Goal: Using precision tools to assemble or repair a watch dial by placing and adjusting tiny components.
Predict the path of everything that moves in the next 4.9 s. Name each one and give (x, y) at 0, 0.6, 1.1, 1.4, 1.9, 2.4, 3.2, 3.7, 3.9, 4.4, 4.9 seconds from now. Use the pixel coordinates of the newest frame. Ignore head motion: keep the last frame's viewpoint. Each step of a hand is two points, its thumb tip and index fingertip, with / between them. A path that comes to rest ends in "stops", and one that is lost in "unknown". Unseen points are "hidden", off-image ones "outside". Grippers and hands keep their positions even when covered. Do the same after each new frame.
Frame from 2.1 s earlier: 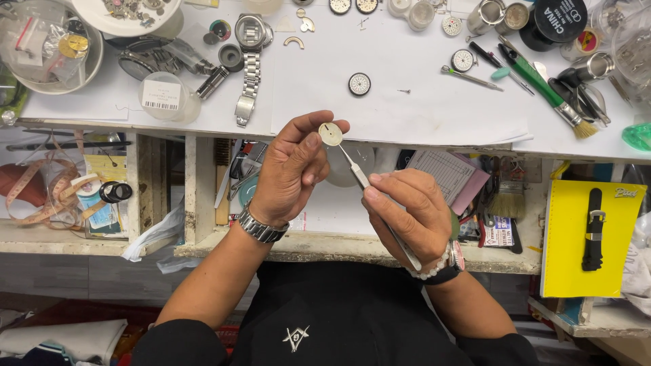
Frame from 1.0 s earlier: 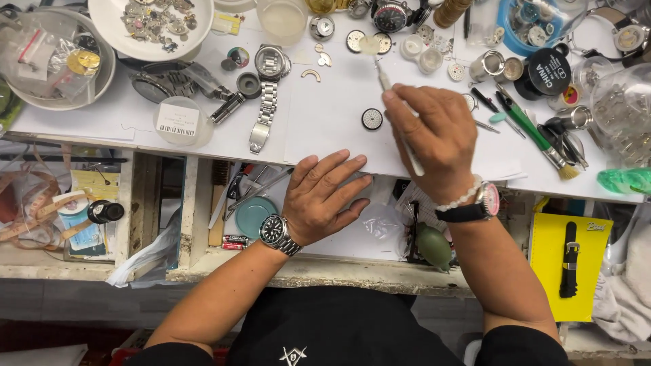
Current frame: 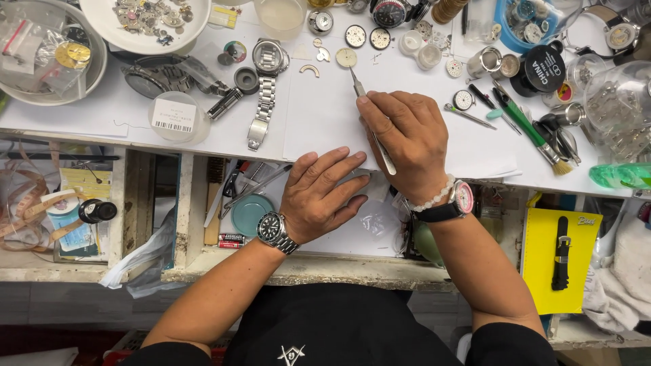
steel tweezers: (372, 121) (460, 154) (455, 164) (452, 164) (451, 167) (450, 154) (442, 147) (442, 149) (479, 158) (443, 136) (461, 132)
tiny winding stem: (414, 125) (414, 125) (414, 125) (414, 125) (414, 125) (414, 125) (414, 125) (414, 125) (414, 125) (415, 126) (437, 119)
left hand: (367, 195)/(368, 178) (380, 205)/(374, 164) (379, 190)/(354, 97) (356, 219)/(335, 136) (347, 239)/(338, 237) (391, 157)/(381, 120) (383, 131)/(385, 92) (385, 126)/(387, 96) (388, 129)/(383, 99) (376, 137)/(389, 94) (377, 134)/(387, 97)
right hand: (367, 111)/(357, 99) (448, 145)/(458, 133) (445, 150)/(453, 142) (442, 152)/(451, 142) (438, 160)/(440, 146) (433, 158)/(439, 147) (425, 154)/(432, 146) (429, 153)/(439, 142) (462, 151)/(483, 130) (422, 125)/(426, 118) (443, 119)/(446, 118)

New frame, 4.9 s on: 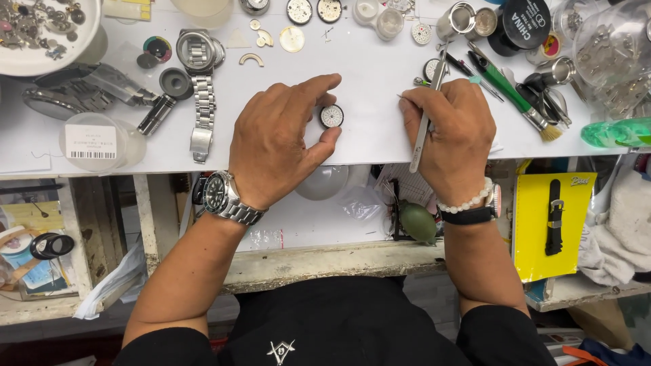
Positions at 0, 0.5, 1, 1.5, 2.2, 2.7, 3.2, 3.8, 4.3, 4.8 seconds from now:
steel tweezers: (428, 110) (458, 119) (422, 218) (359, 219) (443, 204) (417, 154) (457, 6) outside outside outside
black-rimmed watch movement: (332, 116) (333, 115) (332, 117) (332, 119) (323, 120) (322, 124) stops
small empty white bowl: (322, 179) (322, 179) (322, 179) (321, 178) (401, 106) (372, 78) (367, 80) stops
left hand: (333, 125)/(333, 84) (336, 125)/(336, 86) (334, 126)/(335, 87) (334, 128)/(335, 91) (325, 125)/(310, 123) (325, 129)/(308, 130) stops
right hand: (407, 97)/(411, 96) (426, 123)/(433, 106) (398, 234)/(401, 188) (332, 212)/(329, 201) (405, 171)/(401, 159) (381, 132)/(382, 119) outside (369, 6)/outside (339, 7)/outside (360, 9)/outside

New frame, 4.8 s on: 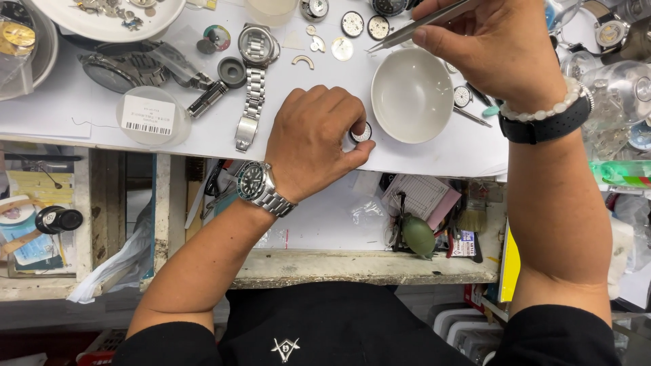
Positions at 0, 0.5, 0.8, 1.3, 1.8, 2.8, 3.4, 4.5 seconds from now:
steel tweezers: (432, 20) (431, 20) (426, 19) (434, 23) (436, 21) (445, 133) (485, 154) (416, 198)
black-rimmed watch movement: (360, 131) (361, 131) (361, 131) (360, 132) (360, 133) (371, 133) (377, 137) (377, 140)
small empty white bowl: (412, 96) (412, 96) (412, 96) (412, 96) (412, 96) (418, 95) (397, 74) (397, 74)
left hand: (365, 135)/(352, 133) (365, 136)/(351, 133) (364, 135)/(352, 132) (364, 136)/(352, 133) (364, 136)/(351, 133) (376, 138)/(362, 137) (372, 147)/(361, 140) (372, 143)/(361, 142)
right hand: (417, 33)/(421, 17) (414, 30)/(418, 18) (409, 34)/(413, 14) (421, 37)/(424, 19) (421, 35)/(423, 19) (426, 149)/(434, 131) (473, 154)/(486, 130) (404, 193)/(409, 179)

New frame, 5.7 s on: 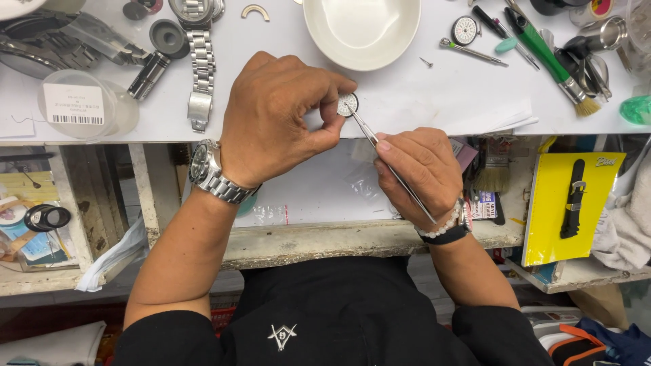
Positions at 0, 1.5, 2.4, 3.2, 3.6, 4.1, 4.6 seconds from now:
steel tweezers: (393, 166) (418, 93) (499, 121) (401, 169) (400, 168) (402, 174) (466, 152)
white day wheel disc: hidden hidden hidden (346, 101) (347, 102) (348, 100) (434, 74)
left hand: (335, 111)/(324, 117) (343, 115)/(318, 114) (355, 109)/(321, 113) (343, 107)/(324, 109) (346, 106)/(323, 109) (346, 107)/(323, 111) (354, 113)/(323, 111)
right hand: (381, 158)/(381, 147) (423, 91)/(403, 76) (484, 113)/(489, 98) (382, 155)/(389, 141) (380, 153)/(387, 140) (386, 160)/(391, 150) (451, 132)/(459, 126)

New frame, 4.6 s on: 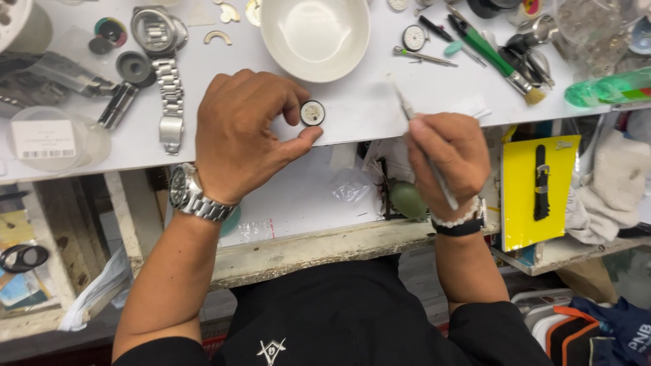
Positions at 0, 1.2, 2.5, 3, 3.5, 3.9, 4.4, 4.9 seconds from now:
steel tweezers: (425, 147) (414, 129) (310, 172) (419, 94) stops
black-rimmed watch movement: (312, 113) (302, 114) (276, 123) (307, 110) (309, 110) (304, 111) (298, 113) (298, 113)
small green-tipped screwdriver: (425, 57) (425, 57) (425, 57) (425, 57) (422, 57) (454, 13) (335, 94) (327, 99)
white day wheel disc: (390, 80) hidden hidden (251, 12) (251, 12) (251, 12) hidden hidden
left hand: (318, 122)/(287, 123) (316, 120)/(286, 120) (243, 101)/(225, 93) (310, 113)/(289, 111) (309, 115)/(288, 114) (309, 115)/(285, 117) stops
right hand: (410, 131)/(414, 124) (405, 104)/(406, 98) (339, 159)/(331, 125) (418, 90)/(415, 74) (431, 55)/(432, 49) (443, 31)/(473, 12) (333, 104)/(354, 71) (322, 109)/(336, 74)

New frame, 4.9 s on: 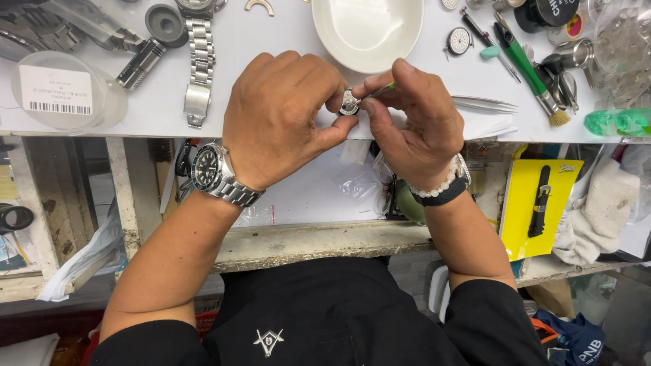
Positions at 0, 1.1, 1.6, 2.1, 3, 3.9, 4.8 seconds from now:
left hand: (349, 102)/(329, 107) (349, 103)/(340, 91) stops
right hand: (369, 101)/(405, 67) (372, 96)/(399, 76) (377, 97)/(403, 74) (387, 91)/(421, 64) (375, 91)/(395, 67) (375, 86)/(393, 64) (391, 88)/(421, 66)

